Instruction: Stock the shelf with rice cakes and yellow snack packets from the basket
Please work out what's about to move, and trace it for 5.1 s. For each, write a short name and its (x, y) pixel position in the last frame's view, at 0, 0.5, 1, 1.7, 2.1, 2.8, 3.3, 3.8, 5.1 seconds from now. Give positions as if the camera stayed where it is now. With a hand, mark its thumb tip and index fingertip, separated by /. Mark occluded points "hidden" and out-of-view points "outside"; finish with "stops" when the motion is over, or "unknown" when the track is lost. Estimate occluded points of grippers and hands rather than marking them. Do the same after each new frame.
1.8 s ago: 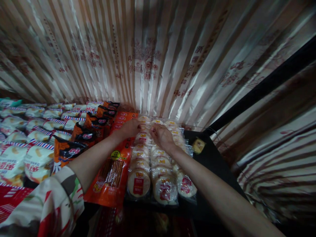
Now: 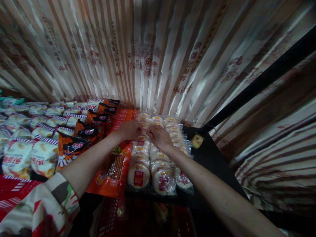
left hand: (140, 132)/(141, 131) (138, 131)/(139, 131) (139, 131)/(139, 131) (137, 128)/(136, 127) (136, 139)/(136, 140) (133, 136)/(133, 135) (132, 149)/(134, 150) (133, 146)/(134, 147) (132, 152)/(133, 153)
right hand: (149, 133)/(148, 134) (149, 132)/(148, 133) (145, 142)/(146, 142) (146, 141)/(147, 140) (146, 139)/(147, 139) (151, 139)/(148, 139) (151, 139)/(148, 139) (151, 139)/(148, 139) (148, 146)/(148, 148)

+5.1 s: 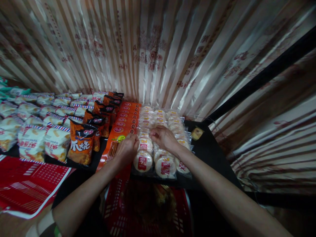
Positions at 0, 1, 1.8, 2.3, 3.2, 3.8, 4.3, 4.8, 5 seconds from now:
round rice cake packet with red label: (143, 162) (144, 157) (148, 157) (148, 157) (143, 160) stops
left hand: (137, 141)/(138, 142) (139, 142)/(140, 145) (148, 153)/(147, 143) (147, 152)/(149, 142) (158, 109)/(159, 111) (156, 108)/(156, 109) stops
right hand: (152, 136)/(152, 138) (150, 143)/(150, 143) (150, 145)/(152, 147) (151, 143)/(152, 146) (170, 108)/(167, 109) (166, 109)/(164, 110) (167, 108)/(165, 109) (167, 112)/(166, 113) (167, 114)/(166, 114)

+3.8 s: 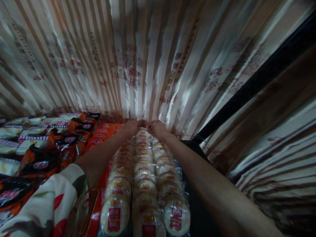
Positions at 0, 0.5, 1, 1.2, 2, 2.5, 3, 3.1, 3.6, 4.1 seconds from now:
right hand: (148, 128)/(147, 129) (149, 127)/(148, 128) (149, 132)/(148, 133) (150, 135)/(149, 135) (150, 133)/(148, 133) (150, 133)/(149, 133) (147, 139)/(148, 141) (147, 141)/(148, 141) (146, 141)/(146, 141) (148, 139)/(148, 140)

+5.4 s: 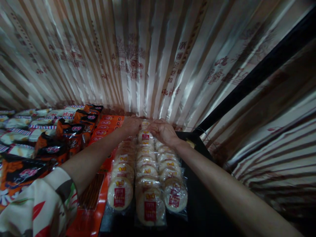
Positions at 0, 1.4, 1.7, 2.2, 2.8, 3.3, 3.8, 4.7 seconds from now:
left hand: (140, 127)/(139, 128) (142, 130)/(141, 132) (143, 135)/(140, 135) (140, 132)/(139, 132) (140, 132)/(140, 131) (140, 133)/(139, 132) (142, 132)/(141, 134) (140, 138)/(140, 139)
right hand: (150, 130)/(149, 130) (148, 137)/(149, 137) (148, 135)/(150, 135) (151, 134)/(151, 134) (149, 143)/(150, 145) (149, 144)/(150, 146) (151, 140)/(151, 142) (150, 137)/(149, 138)

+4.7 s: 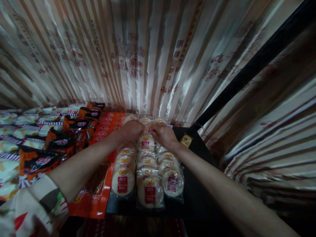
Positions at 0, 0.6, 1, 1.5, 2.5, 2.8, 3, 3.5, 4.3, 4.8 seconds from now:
round rice cake packet with red label: hidden hidden hidden hidden (145, 152) (145, 152) (145, 153) (146, 159) stops
left hand: (141, 133)/(140, 134) (140, 135)/(140, 134) (140, 134)/(140, 134) (141, 133)/(140, 133) (139, 139)/(139, 140) (140, 139)/(139, 140) (140, 139)/(139, 140) (142, 141)/(142, 143) (141, 146)/(140, 146) (141, 146)/(140, 146)
right hand: (150, 131)/(150, 133) (148, 146)/(148, 147) (149, 146)/(148, 146) (149, 143)/(150, 145) (149, 151)/(149, 152) (148, 154)/(151, 154) (148, 152)/(150, 154) (149, 149)/(151, 150) (149, 152)/(149, 152) (148, 164)/(151, 167)

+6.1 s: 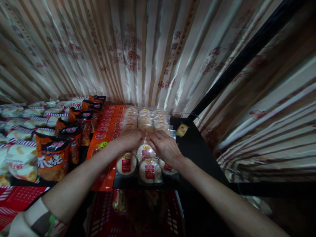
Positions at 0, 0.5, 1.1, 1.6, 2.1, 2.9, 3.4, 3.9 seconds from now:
round rice cake packet with red label: (150, 170) (150, 170) (150, 170) (149, 166) (150, 164) (149, 164) (148, 169) (148, 169)
left hand: (144, 140)/(142, 141) (143, 140)/(141, 142) (143, 139)/(142, 141) (143, 138)/(142, 140) (153, 171)/(155, 169) (156, 164)/(159, 165) (158, 117)/(159, 119) (153, 108)/(154, 109)
right hand: (149, 141)/(150, 141) (153, 151)/(154, 154) (151, 152)/(153, 155) (152, 148)/(154, 151) (151, 149)/(153, 151) (165, 130)/(161, 130) (172, 110)/(169, 111) unknown

